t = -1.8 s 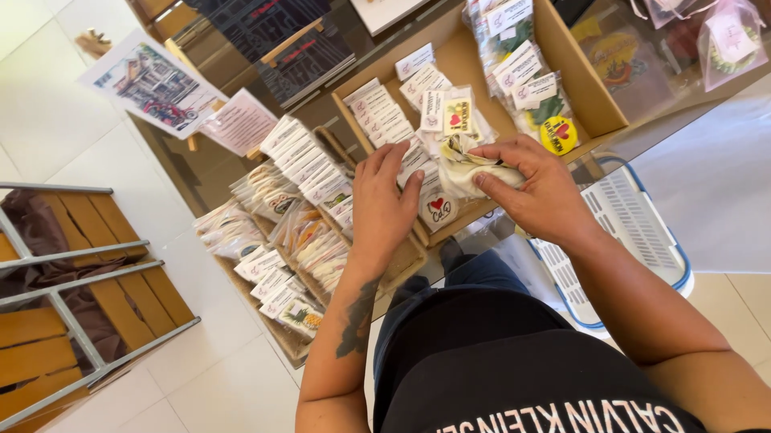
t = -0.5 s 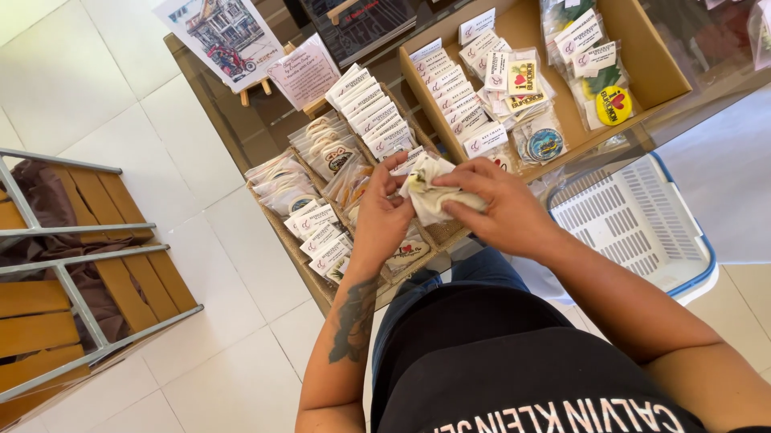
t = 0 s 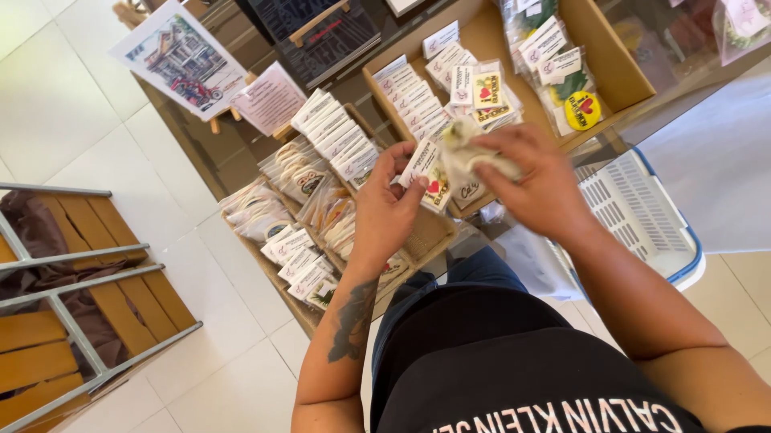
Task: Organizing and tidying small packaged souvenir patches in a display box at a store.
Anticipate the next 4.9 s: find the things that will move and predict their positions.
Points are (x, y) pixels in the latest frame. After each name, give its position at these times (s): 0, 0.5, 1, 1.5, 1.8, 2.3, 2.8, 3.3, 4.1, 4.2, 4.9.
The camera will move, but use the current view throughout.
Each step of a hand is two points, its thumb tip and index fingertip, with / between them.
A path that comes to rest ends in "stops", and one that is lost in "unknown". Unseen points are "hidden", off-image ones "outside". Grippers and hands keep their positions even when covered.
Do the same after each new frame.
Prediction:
crumpled cream wiping cloth: (470, 154) (559, 86) (556, 71) (495, 130) (449, 174) (434, 196) (412, 202) (433, 184) (555, 95) (551, 98) (507, 131)
packaged 'I love Bukidnon' patch: (429, 177) (494, 80) (494, 107) (490, 109) stops
packaged 'I love Bukidnon' patch: hidden (390, 191) (390, 191) (390, 191) (390, 191) (388, 189) (385, 197) (401, 194) (525, 140) (525, 141) (512, 153)
left hand: (421, 184)/(412, 146) (483, 83)/(475, 45) (478, 100)/(461, 59) (428, 144)/(426, 121) (386, 203)/(379, 183) (391, 209)/(391, 201) (398, 208)/(393, 187) (404, 202)/(397, 177) (509, 142)/(513, 122) (506, 141)/(508, 120) (409, 178)/(404, 158)
right hand: (481, 172)/(474, 143) (568, 100)/(569, 72) (564, 84)/(561, 57) (506, 142)/(500, 116) (461, 184)/(453, 160) (446, 207)/(437, 182) (425, 219)/(414, 195) (445, 199)/(432, 175) (565, 108)/(566, 83) (563, 111)/(561, 88) (519, 142)/(512, 118)

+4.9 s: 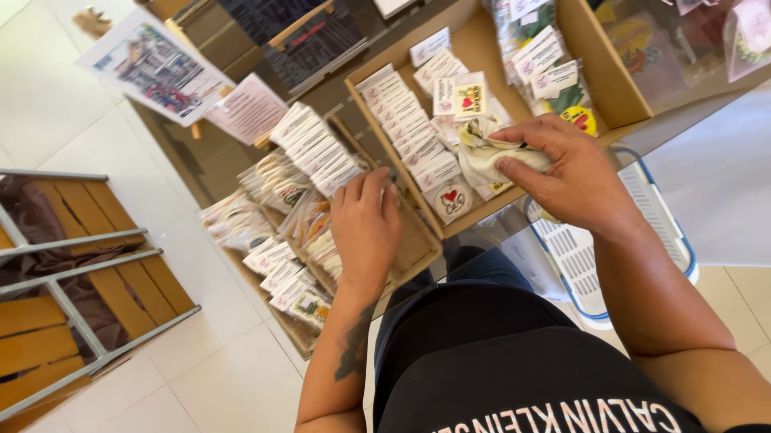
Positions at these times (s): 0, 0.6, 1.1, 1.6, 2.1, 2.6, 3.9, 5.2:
crumpled cream wiping cloth: (492, 154) (424, 201) (402, 194) (364, 211) (376, 214) (528, 70) (405, 189) (388, 153)
packaged 'I love Bukidnon' patch: (373, 198) (373, 198) (365, 205) (342, 212) (367, 191) (488, 160) hidden hidden
left hand: (393, 192)/(389, 173) (372, 205)/(367, 199) (371, 216)/(363, 201) (358, 220)/(346, 205) (379, 206)/(362, 186) (475, 181)/(468, 157) (364, 202)/(364, 186) (360, 204)/(344, 174)
right hand: (502, 166)/(497, 140) (438, 214)/(429, 188) (418, 203)/(403, 183) (384, 227)/(368, 201) (391, 228)/(375, 209) (542, 85)/(545, 51) (419, 199)/(407, 175) (411, 166)/(390, 140)

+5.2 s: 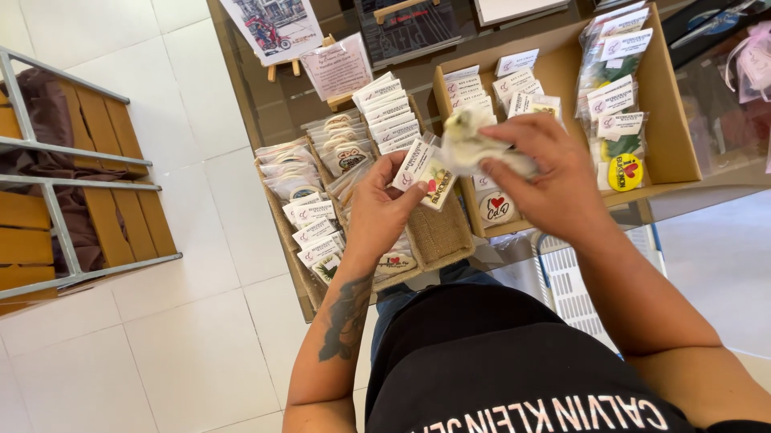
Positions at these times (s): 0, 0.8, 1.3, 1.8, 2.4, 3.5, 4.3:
crumpled cream wiping cloth: (475, 144) (601, 116) (583, 127) (498, 163) (483, 170) (445, 184) (622, 128)
packaged 'I love Bukidnon' patch: (426, 176) (568, 171) (573, 167) hidden hidden (562, 168) hidden
packaged 'I love Bukidnon' patch: hidden (439, 174) (439, 174) (439, 174) (440, 186) (428, 201) (583, 164)
left hand: (423, 188)/(414, 156) (536, 188)/(555, 154) (533, 176)/(544, 154) (421, 185)/(429, 160) (424, 192)/(434, 174) (431, 201)/(421, 166) (551, 178)/(566, 150)
right hand: (491, 163)/(483, 132) (606, 135)/(615, 103) (590, 142)/(593, 114) (513, 173)/(506, 148) (496, 185)/(491, 160) (464, 192)/(447, 170) (635, 143)/(635, 113)

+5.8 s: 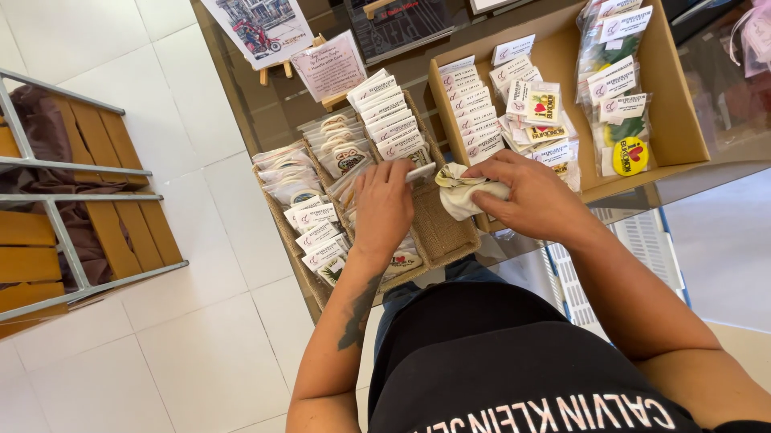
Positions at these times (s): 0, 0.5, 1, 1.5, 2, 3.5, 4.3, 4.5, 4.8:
crumpled cream wiping cloth: (463, 192) (430, 175) (415, 202) (420, 199) (403, 232) (476, 182) (594, 114) (598, 102) (606, 100)
packaged green-yellow vehicle patch: (418, 174) (397, 174) (397, 181) (362, 208) (361, 207) (403, 167) (527, 139) (525, 135) (523, 128)
left hand: (409, 181)/(412, 170) (399, 186)/(381, 154) (407, 194)/(389, 167) (361, 214)/(344, 189) (356, 213)/(342, 188) (397, 173)/(385, 150) (508, 152)/(511, 125) (506, 148)/(505, 119) (504, 142)/(505, 108)
right hand: (479, 199)/(469, 178) (448, 194)/(435, 169) (427, 215)/(411, 193) (436, 208)/(423, 188) (415, 243)/(404, 222) (492, 193)/(484, 167) (608, 124)/(606, 99) (611, 114)/(610, 88) (619, 111)/(619, 88)

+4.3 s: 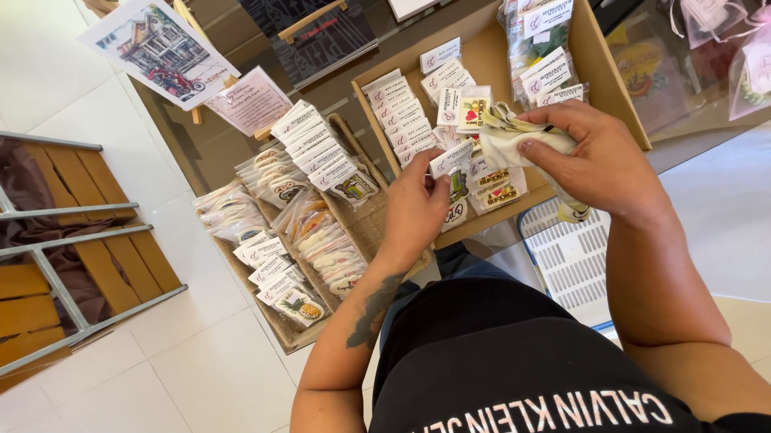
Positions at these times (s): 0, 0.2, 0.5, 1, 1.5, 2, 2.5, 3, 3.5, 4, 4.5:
crumpled cream wiping cloth: (516, 140) (516, 129) (524, 125) (526, 131) (529, 128) (513, 137) (405, 203) (394, 207) (400, 199) (377, 215) (381, 197)
packaged green-yellow vehicle patch: (454, 172) (452, 167) (450, 160) (484, 167) (494, 166) (489, 173) stops
packaged green-yellow vehicle patch: (346, 182) (346, 182) (346, 182) (346, 182) (346, 182) (346, 182) (346, 182) (346, 182) (353, 204) (336, 213) (327, 235)
left hand: (442, 183)/(442, 155) (441, 178)/(436, 149) (438, 172)/(435, 138) (466, 169)/(472, 142) (479, 175)/(482, 141) (466, 174)/(466, 137) (356, 194)/(346, 173) (344, 201)/(344, 194) (354, 212)/(357, 203) (338, 213)/(323, 191) (325, 227)/(312, 204)
right hand: (529, 150)/(526, 123) (529, 141)/(527, 113) (537, 137)/(537, 111) (539, 141)/(540, 114) (545, 138)/(547, 109) (527, 149)/(525, 120) (416, 212)/(410, 190) (407, 218)/(400, 194) (412, 209)/(405, 185) (395, 233)/(376, 207) (398, 214)/(382, 185)

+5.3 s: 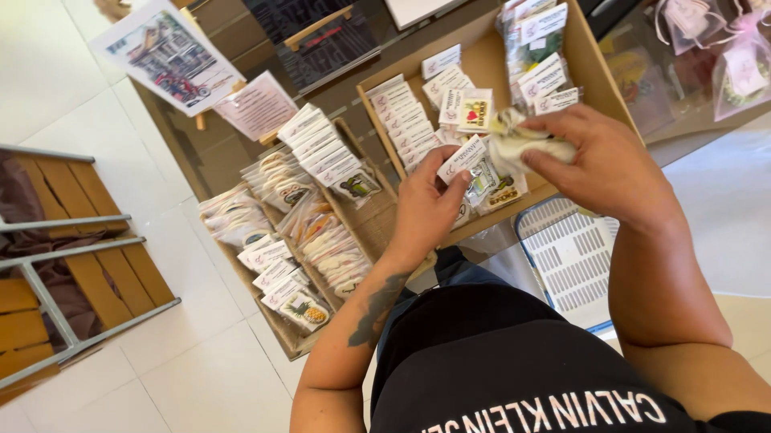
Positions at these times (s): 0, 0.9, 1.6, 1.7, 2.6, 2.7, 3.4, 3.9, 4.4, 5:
crumpled cream wiping cloth: (520, 144) (503, 146) (407, 195) (408, 195) (409, 187) (407, 187) (402, 214) (399, 186) (419, 200) (541, 127)
packaged green-yellow vehicle patch: (349, 179) (349, 179) (358, 181) (355, 180) (356, 187) (355, 187) (358, 188) (346, 188) (357, 186) (493, 169)
left hand: (463, 179)/(459, 153) (441, 170)/(436, 145) (353, 193)/(346, 182) (346, 189)/(344, 175) (356, 201)/(345, 174) (355, 202)/(340, 172) (358, 204)/(338, 172) (344, 198)/(304, 155) (351, 193)/(303, 148) (484, 181)/(474, 131)
right hand: (531, 158)/(528, 128) (513, 161)/(506, 131) (420, 207)/(412, 182) (421, 208)/(413, 181) (420, 199)/(414, 172) (420, 199)/(412, 173) (411, 217)/(398, 193) (412, 194)/(400, 168) (437, 215)/(423, 189) (551, 147)/(545, 113)

